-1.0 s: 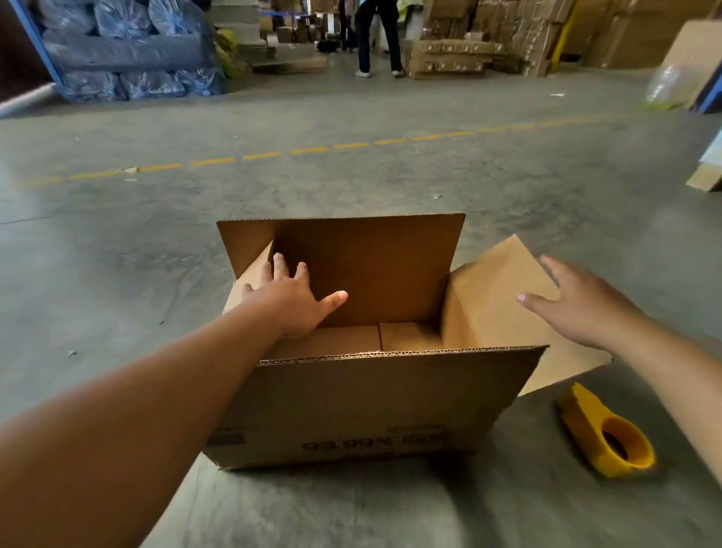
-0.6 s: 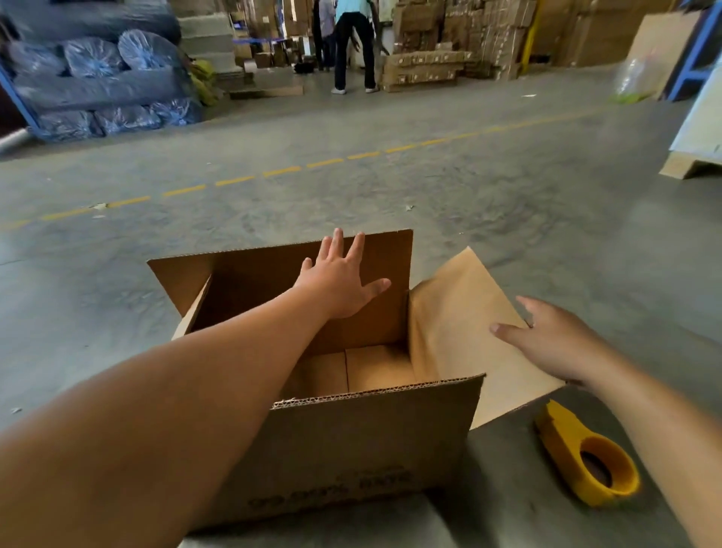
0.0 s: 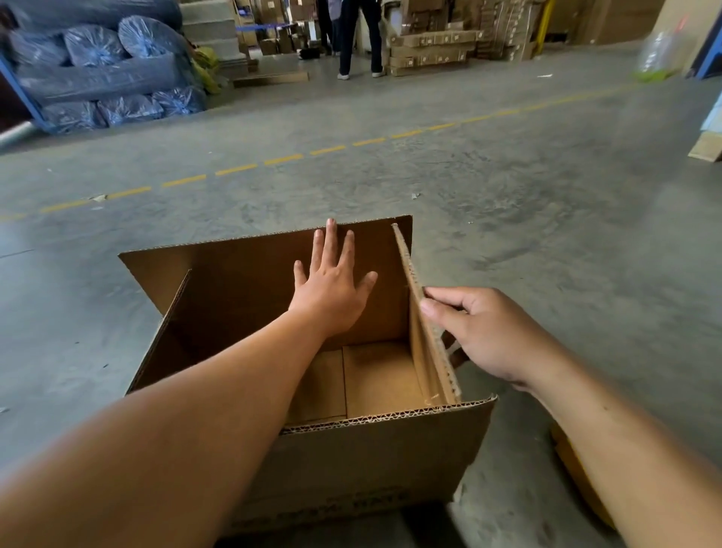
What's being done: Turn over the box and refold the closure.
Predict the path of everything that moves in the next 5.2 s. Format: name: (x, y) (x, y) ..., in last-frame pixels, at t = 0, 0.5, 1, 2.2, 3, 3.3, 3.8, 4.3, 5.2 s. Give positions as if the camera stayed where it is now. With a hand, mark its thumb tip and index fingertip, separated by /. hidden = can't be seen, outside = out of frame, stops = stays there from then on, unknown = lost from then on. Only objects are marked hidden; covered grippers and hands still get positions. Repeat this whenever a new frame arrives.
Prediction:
brown cardboard box: (310, 390) (299, 395) (255, 412) (270, 394) (288, 404) (285, 401) (257, 407) (253, 429) (260, 415)
left hand: (372, 270)/(349, 230) (365, 272)/(351, 232) (162, 361)/(149, 327) (187, 362)/(202, 318) (200, 371)/(207, 330) (178, 359)/(189, 325) (150, 328)/(175, 320) (186, 408)/(189, 342) (221, 417)/(196, 334)
right hand: (421, 300)/(419, 279) (367, 352)/(370, 310) (298, 351)/(347, 319) (339, 355)/(337, 312) (354, 351)/(371, 308) (374, 330)/(398, 296) (350, 304)/(376, 276) (281, 379)/(314, 332) (276, 407)/(286, 313)

